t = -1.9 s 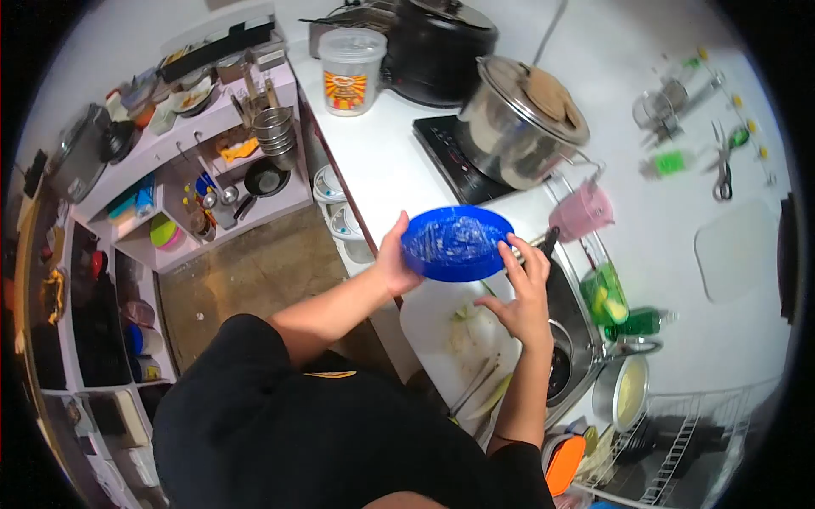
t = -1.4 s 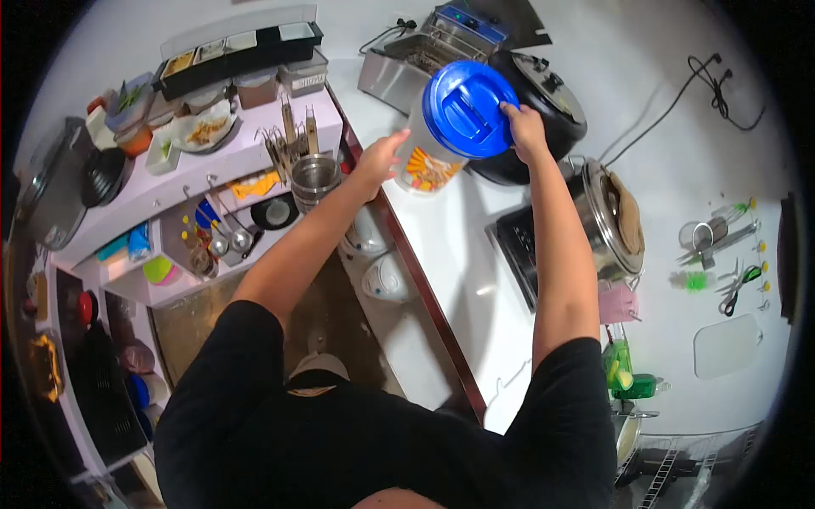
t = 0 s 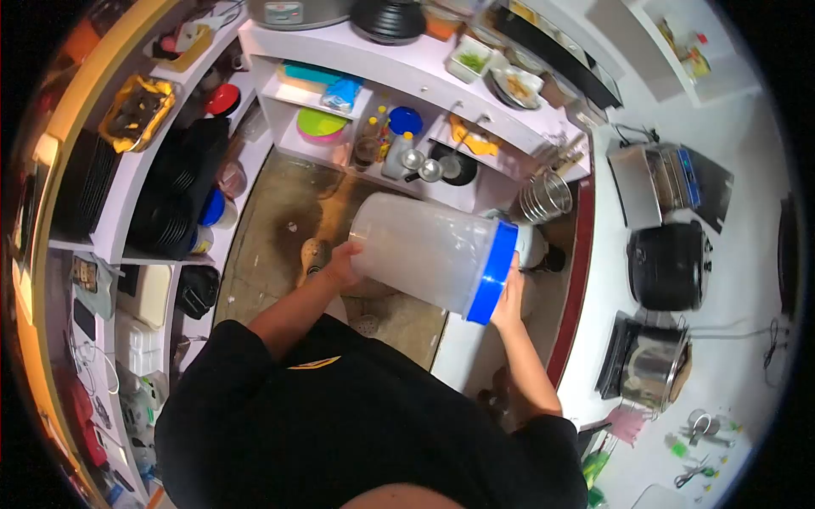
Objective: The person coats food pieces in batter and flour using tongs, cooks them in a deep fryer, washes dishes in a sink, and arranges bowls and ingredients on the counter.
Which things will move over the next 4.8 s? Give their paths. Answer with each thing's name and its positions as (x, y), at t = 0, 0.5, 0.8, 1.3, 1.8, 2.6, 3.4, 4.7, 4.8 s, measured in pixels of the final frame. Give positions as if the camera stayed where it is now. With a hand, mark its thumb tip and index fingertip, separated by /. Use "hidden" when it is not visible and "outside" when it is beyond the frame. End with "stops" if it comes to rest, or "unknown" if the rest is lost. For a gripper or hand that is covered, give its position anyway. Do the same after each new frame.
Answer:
blue round lid: (494, 272) (368, 138) (399, 117) hidden hidden hidden hidden hidden hidden
translucent plastic jar with orange label: (420, 252) (323, 147) hidden hidden hidden hidden hidden hidden hidden
clear hinged condiment caddy lid: (567, 27) (567, 27) (567, 27) (567, 27) (567, 27) (581, 33) (562, 43) stops
left hand: (358, 244)/(386, 229) (290, 208)/(287, 186) (227, 263)/(224, 274) (245, 184)/(244, 188) (384, 119)/(396, 107) (584, 16)/(592, 12) (574, 42)/(577, 43) (629, 78)/(622, 75) (649, 126)/(652, 126)
right hand: (497, 268)/(493, 255) (368, 126)/(377, 134) (388, 116)/(403, 108) (402, 116)/(405, 123) (375, 121)/(361, 125) (507, 303)/(505, 305) (528, 286)/(523, 286) (580, 223)/(573, 225) (598, 226)/(591, 225)

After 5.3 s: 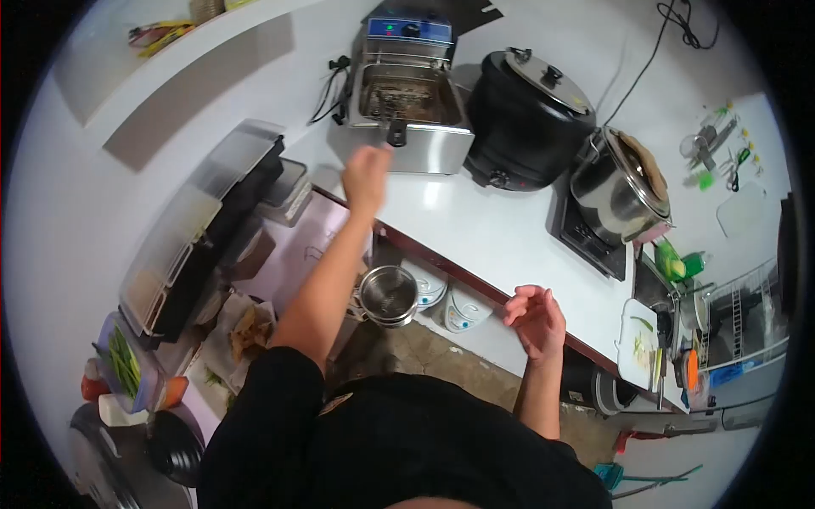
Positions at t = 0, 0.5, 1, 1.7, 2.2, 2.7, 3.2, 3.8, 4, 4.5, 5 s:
metal fork: hidden hidden (390, 97) (467, 61) (463, 74) (467, 68) (467, 68) (455, 70) (427, 80) hidden hidden
left hand: (393, 152)/(392, 163) (363, 175)/(394, 185) (362, 183)/(383, 183) (414, 155)/(411, 152) (421, 135)/(419, 134) (417, 140)/(413, 139) (416, 145)/(412, 141) (416, 144)/(413, 141) (416, 137)/(414, 137) (459, 240)/(457, 246) (601, 345)/(604, 339)
right hand: (551, 290)/(521, 286) (407, 105)/(392, 103) (393, 95)/(385, 92) (481, 49)/(496, 52) (459, 73)/(478, 66) (456, 66)/(477, 62) (472, 59)/(492, 61) (454, 63)/(474, 62) (416, 79)/(433, 76) (496, 222)/(483, 235) (639, 396)/(632, 383)

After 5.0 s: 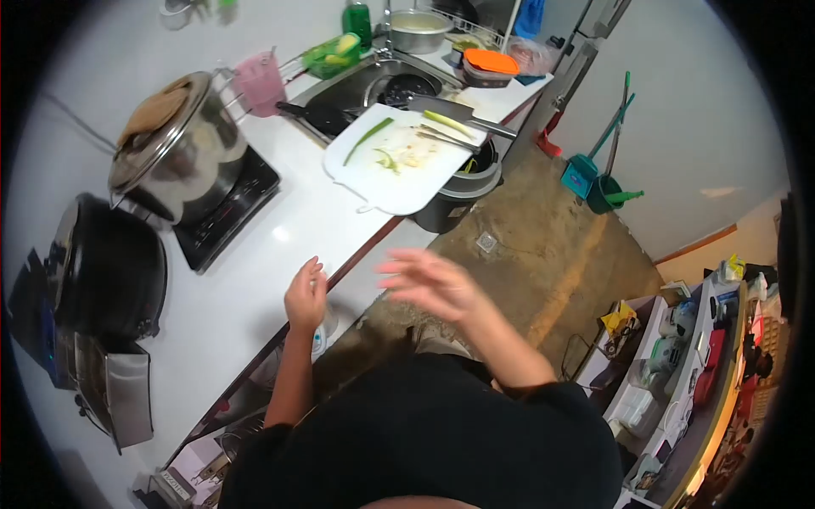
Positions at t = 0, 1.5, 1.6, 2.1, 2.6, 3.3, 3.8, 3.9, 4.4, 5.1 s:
left hand: (330, 276)/(325, 267) (380, 208)/(374, 211) (398, 243)/(399, 242) (432, 283)/(427, 284) (402, 396)/(408, 400) (389, 388)/(377, 380) (387, 282)/(380, 271) (395, 275)/(389, 264) (395, 291)/(385, 288) (405, 293)/(396, 284)
right hand: (427, 258)/(399, 261) (463, 115)/(460, 112) (460, 117)/(458, 115) (454, 150)/(467, 147) (407, 304)/(420, 290) (413, 313)/(423, 301) (441, 213)/(454, 209) (444, 210)/(456, 205) (445, 214)/(453, 209) (450, 152)/(448, 149)

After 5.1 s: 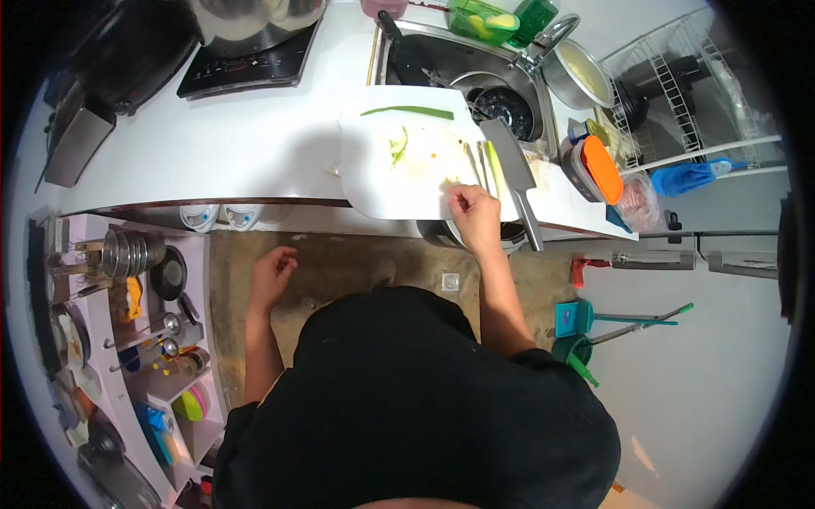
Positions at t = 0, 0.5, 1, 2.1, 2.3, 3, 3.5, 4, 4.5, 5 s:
red bowl: (216, 492) (216, 492) (216, 492) (216, 492) (216, 492) (216, 492) (216, 492) (215, 493) (215, 494) (155, 426)
white rectangular tub of chopped green onions: (91, 384) (91, 384) (91, 384) (91, 384) (91, 384) (91, 384) (91, 384) (91, 384) (96, 383) (135, 411)
left hand: (296, 266)/(297, 252) (279, 270)/(269, 282) (278, 246)/(271, 250) (294, 257)/(290, 252) (286, 274)/(278, 258) (259, 457)/(252, 458) (228, 489)/(233, 493) (220, 484)/(223, 486) (220, 493)/(218, 495) (155, 443)/(144, 430)
right hand: (457, 199)/(459, 194) (390, 242)/(392, 240) (404, 233)/(405, 230) (409, 228)/(411, 225) (371, 230)/(372, 224) (247, 355)/(249, 348) (219, 418)/(223, 412) (95, 393)/(100, 383) (107, 388)/(108, 378) (139, 403)/(131, 390)

